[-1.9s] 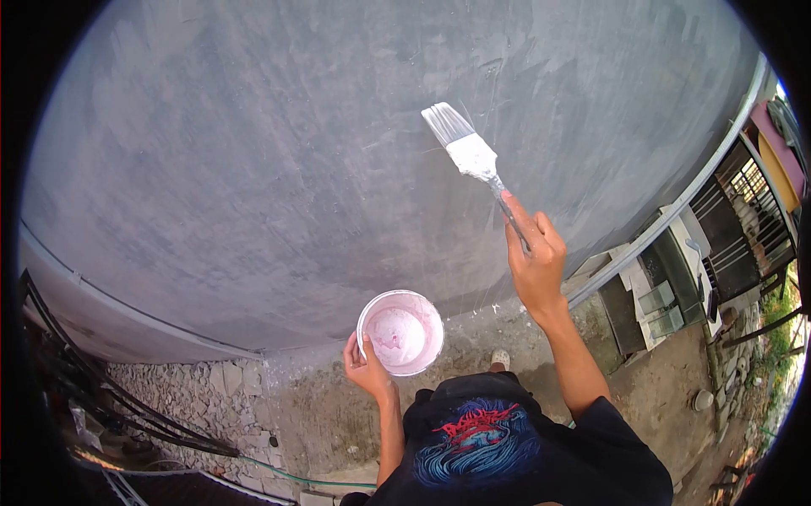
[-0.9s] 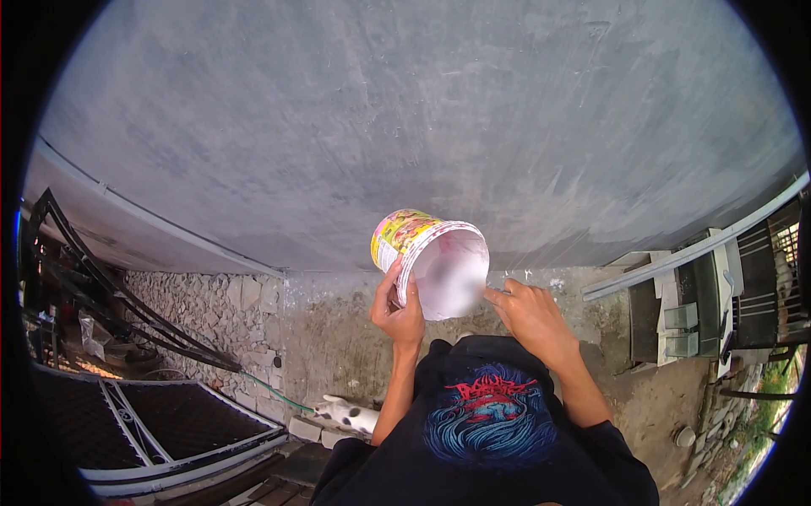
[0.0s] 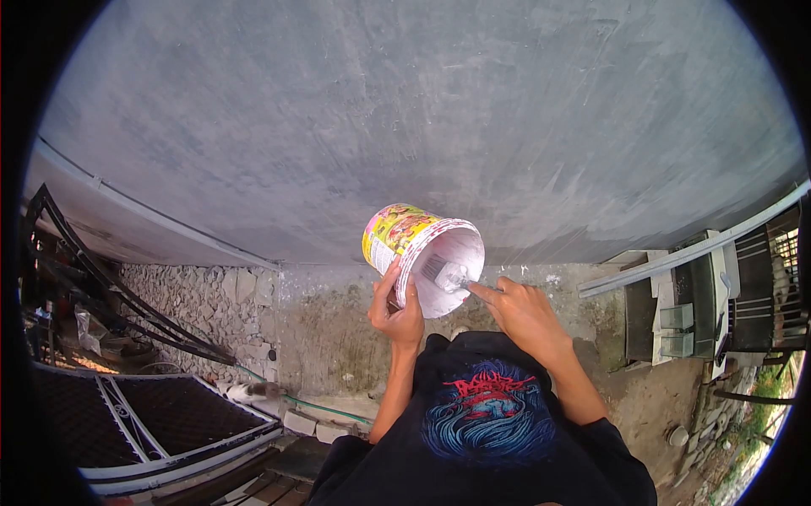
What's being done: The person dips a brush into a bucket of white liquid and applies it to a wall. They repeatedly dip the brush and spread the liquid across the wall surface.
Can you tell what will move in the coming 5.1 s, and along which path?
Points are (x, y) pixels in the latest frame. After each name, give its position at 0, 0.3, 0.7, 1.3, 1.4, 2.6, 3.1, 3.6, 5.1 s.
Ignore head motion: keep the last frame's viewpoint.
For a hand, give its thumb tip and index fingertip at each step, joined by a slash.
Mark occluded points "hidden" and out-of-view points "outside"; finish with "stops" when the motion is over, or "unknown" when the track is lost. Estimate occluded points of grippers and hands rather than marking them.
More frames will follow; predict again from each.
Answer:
paint brush with gray handle: (457, 280) (457, 280) (467, 284) (593, 69) (565, 93) (490, 195) (531, 43) (474, 218) (425, 288)
small plastic bucket with yellow label: (424, 258) (424, 259) (427, 265) (429, 272) (427, 273) (413, 281) (418, 284) (407, 284) (390, 260)
left hand: (406, 278)/(394, 265) (407, 279)/(393, 266) (390, 268)/(377, 257) (388, 270)/(379, 263) (386, 272)/(377, 265) (375, 282)/(367, 275) (378, 284)/(369, 277) (369, 286)/(360, 280) (380, 287)/(362, 278)
right hand: (491, 305)/(476, 285) (489, 307)/(474, 287) (505, 300)/(491, 282) (610, 151)/(618, 109) (584, 165)/(587, 124) (510, 231)/(502, 203) (562, 123)/(559, 78) (495, 238)/(485, 215) (478, 316)/(452, 294)

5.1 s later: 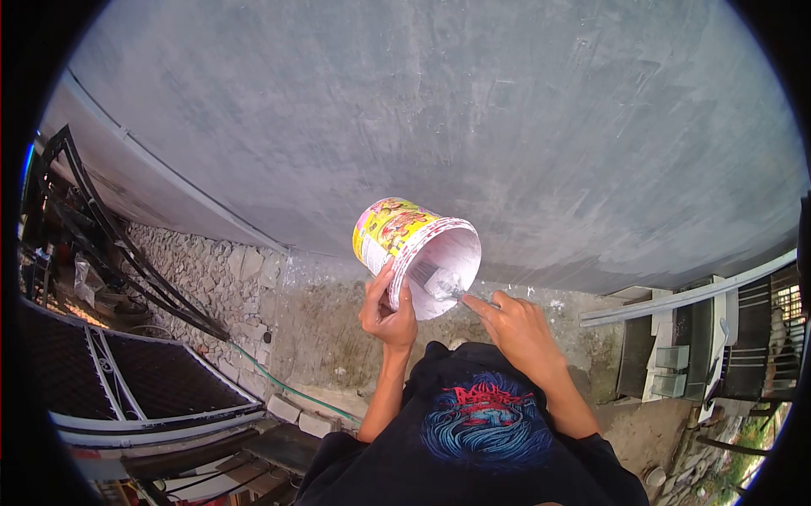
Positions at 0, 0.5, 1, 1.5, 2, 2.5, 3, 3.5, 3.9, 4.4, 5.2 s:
paint brush with gray handle: (447, 287) (451, 285) (483, 270) (549, 104) (501, 180) (524, 122) (509, 191) (613, 102) (736, 172) (552, 114) (726, 186)
small plastic bucket with yellow label: (417, 256) (420, 256) (420, 269) (429, 281) (425, 291) (426, 294) (433, 293) (438, 298) (430, 296) (438, 297) (459, 302)
left hand: (403, 280)/(388, 268) (403, 282)/(390, 273) (384, 263)/(377, 256) (392, 275)/(385, 271) (389, 284)/(382, 279) (392, 288)/(383, 283) (399, 285)/(390, 280) (403, 287)/(395, 282) (396, 286)/(389, 282) (403, 286)/(395, 281) (427, 290)/(420, 283)
right hand: (493, 322)/(472, 296) (494, 318)/(473, 294) (527, 301)/(512, 279) (569, 178)/(569, 136) (518, 217)/(516, 193) (542, 186)/(539, 149) (526, 228)/(526, 205) (632, 155)/(634, 150) (739, 207)/(739, 211) (561, 175)/(575, 160) (719, 221)/(722, 221)

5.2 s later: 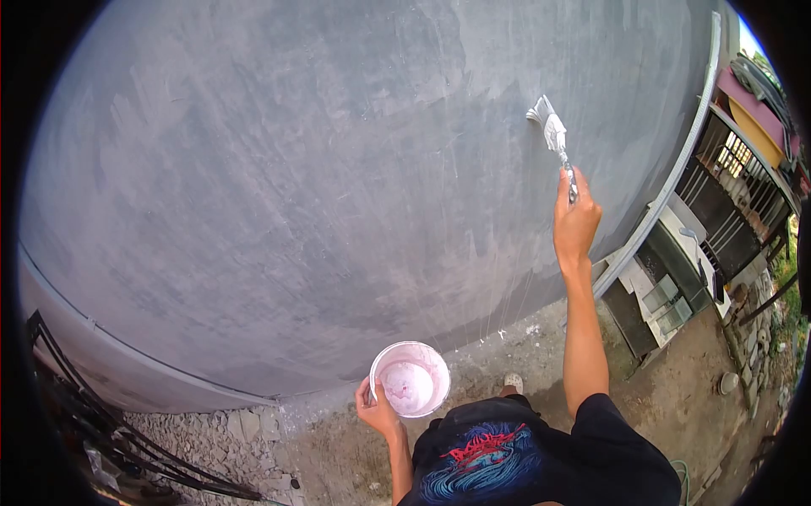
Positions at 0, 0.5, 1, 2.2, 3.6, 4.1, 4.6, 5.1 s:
paint brush with gray handle: (558, 142) (444, 179) (531, 138) (431, 266) (442, 93) (389, 347) (370, 345) (368, 343)
small plastic bucket with yellow label: (409, 378) (407, 379) (404, 377) (402, 375) (394, 383) (351, 335) (320, 326) (326, 328)
left hand: (377, 381)/(370, 378) (374, 382)/(367, 379) (372, 379)/(365, 376) (370, 377)/(362, 375) (361, 388)/(355, 386) (312, 335)/(300, 325) (297, 346)/(275, 337) (298, 350)/(278, 343)
right hand: (567, 175)/(575, 171) (480, 209)/(482, 197) (541, 179)/(550, 168) (459, 288)/(456, 271) (477, 143)/(471, 116) (454, 354)/(422, 337) (436, 348)/(398, 342) (425, 343)/(399, 336)

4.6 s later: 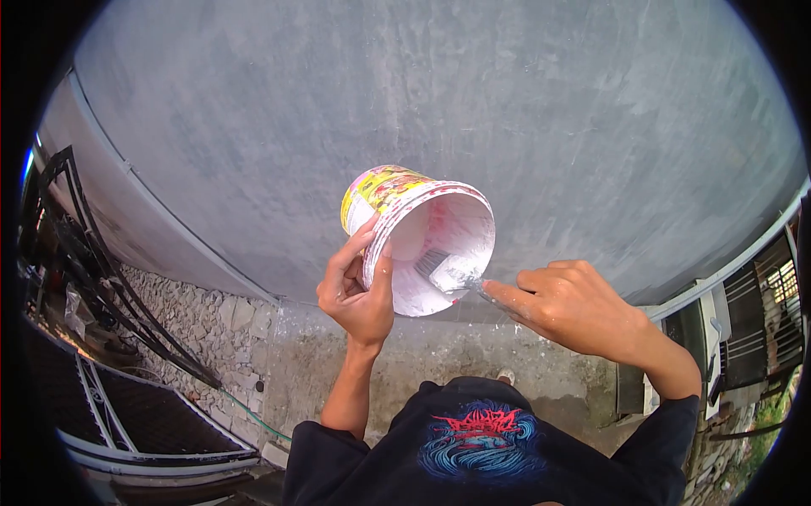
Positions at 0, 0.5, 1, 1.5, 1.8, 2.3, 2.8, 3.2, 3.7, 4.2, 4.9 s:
paint brush with gray handle: (466, 277) (464, 274) (587, 181) outside (581, 126) outside (561, 43) (535, 43) outside (500, 51) (456, 58)
small plastic bucket with yellow label: (419, 238) (425, 242) (448, 249) (464, 271) (449, 284) (444, 289) (437, 290) (432, 292) (427, 296) (425, 300) (411, 312)
left hand: (383, 249)/(364, 229) (382, 253)/(364, 237) (394, 228)/(387, 218) (422, 251)/(414, 242) (407, 267)/(400, 258) (403, 275)/(396, 266) (396, 279)/(388, 270) (392, 281)/(384, 273) (388, 285)/(380, 277) (385, 289)/(377, 281) (373, 303)/(365, 297)
right hand: (529, 306)/(498, 285) (520, 297)/(501, 280) (622, 180)/(614, 164) (685, 30)/(681, 4) (603, 170)/(598, 147) outside (582, 68)/(574, 49) (562, 85)/(549, 63) outside (522, 83)/(510, 64) (478, 97)/(464, 79)

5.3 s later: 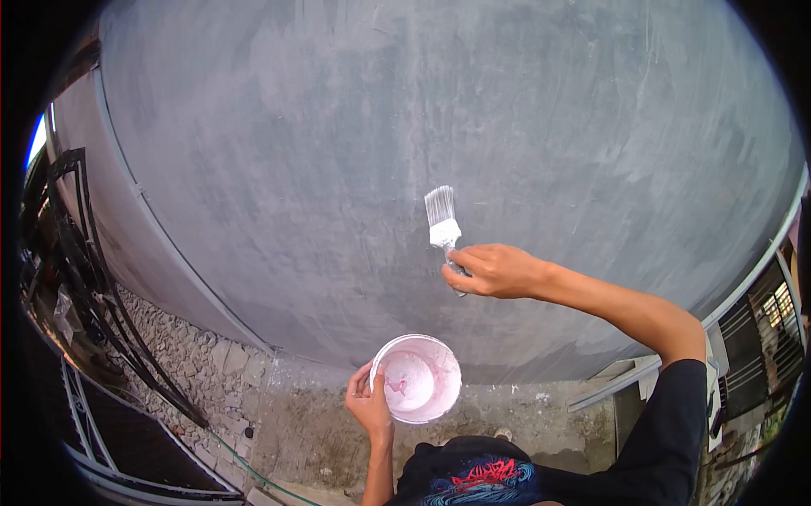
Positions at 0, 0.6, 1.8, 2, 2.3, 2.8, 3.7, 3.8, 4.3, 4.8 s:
paint brush with gray handle: (447, 243) (433, 168) (294, 390) (269, 355) (251, 323) (253, 307) (389, 232) (390, 191) (398, 100) (378, 168)
small plastic bucket with yellow label: (414, 378) (401, 391) (281, 347) (257, 319) (242, 293) (249, 280) (306, 335) (310, 341) (313, 353) (311, 352)
left hand: (379, 371)/(370, 364) (367, 383)/(357, 377) (266, 351)/(255, 337) (245, 330)/(233, 318) (232, 308)/(221, 299) (237, 299)/(227, 289) (275, 326)/(274, 324) (277, 334)/(276, 331) (279, 349)/(276, 346) (277, 348)/(273, 345)
right hand: (465, 273)/(453, 270) (455, 212)/(441, 201) (313, 425)/(304, 407) (285, 392)/(273, 371) (264, 357)/(252, 336) (257, 336)/(254, 320) (406, 256)/(407, 234) (408, 217)/(402, 194) (410, 156)/(396, 132) (389, 196)/(379, 176)

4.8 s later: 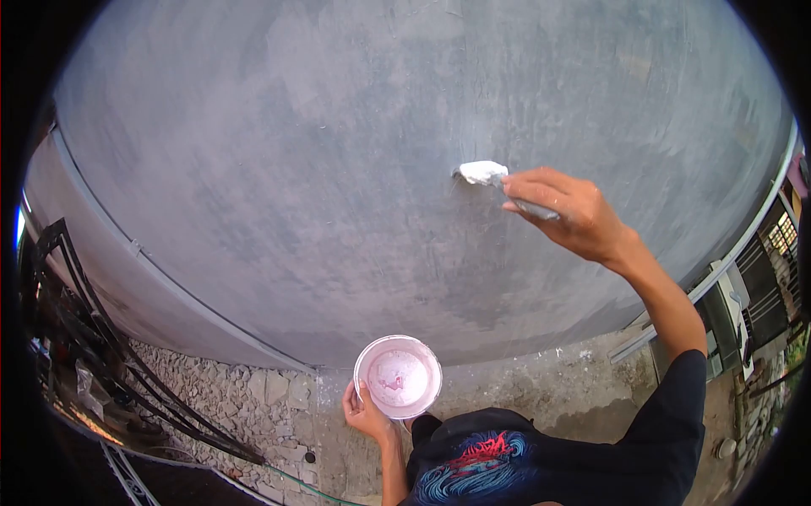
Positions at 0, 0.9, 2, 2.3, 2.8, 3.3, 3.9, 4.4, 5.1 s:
paint brush with gray handle: (499, 182) (438, 61) (435, 380) (429, 371) (432, 366) (495, 228) (466, 300) (457, 225) (426, 263)
small plastic bucket with yellow label: (398, 377) (391, 387) (385, 337) (385, 335) (392, 338) (386, 362) (382, 390) (391, 392) (392, 388)
left hand: (361, 384)/(354, 382) (355, 398)/(348, 395) (347, 351)/(332, 343) (358, 357)/(339, 350) (356, 361)/(338, 356) (351, 369)/(343, 366) (347, 399)/(341, 398) (354, 400)/(348, 399) (356, 395)/(347, 392)
right hand: (514, 211)/(508, 193) (467, 73)/(450, 50) (481, 404)/(453, 405) (480, 394)/(452, 396) (479, 383)/(450, 386) (531, 264)/(523, 239) (484, 331)/(472, 325) (476, 274)/(465, 269) (460, 316)/(449, 305)

